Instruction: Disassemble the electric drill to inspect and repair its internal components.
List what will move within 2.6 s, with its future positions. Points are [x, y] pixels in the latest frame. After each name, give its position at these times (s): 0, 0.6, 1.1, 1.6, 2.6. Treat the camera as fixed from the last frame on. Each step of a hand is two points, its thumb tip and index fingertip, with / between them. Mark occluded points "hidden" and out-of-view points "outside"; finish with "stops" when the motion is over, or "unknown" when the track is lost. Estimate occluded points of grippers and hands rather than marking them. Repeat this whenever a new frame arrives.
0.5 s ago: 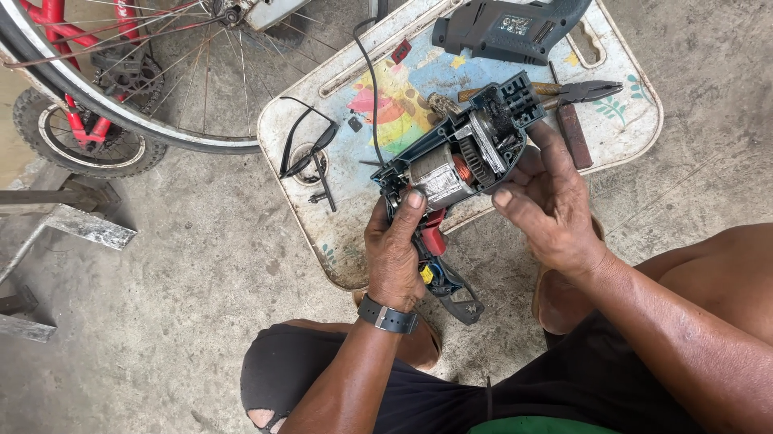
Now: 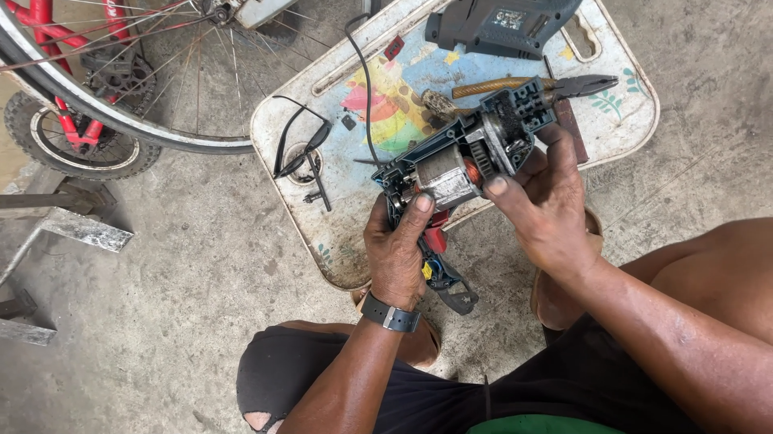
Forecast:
opened teal electric drill with exposed motor: [454, 172] [448, 173] [443, 176] [450, 180] [455, 194]
left hand: [425, 199]/[415, 182] [420, 200]/[410, 185] [413, 204]/[407, 186] [421, 206]/[411, 191] [438, 239]/[406, 200]
right hand: [494, 183]/[528, 137] [497, 193]/[529, 133] [497, 199]/[522, 136] [487, 188]/[517, 143] [488, 196]/[513, 132]

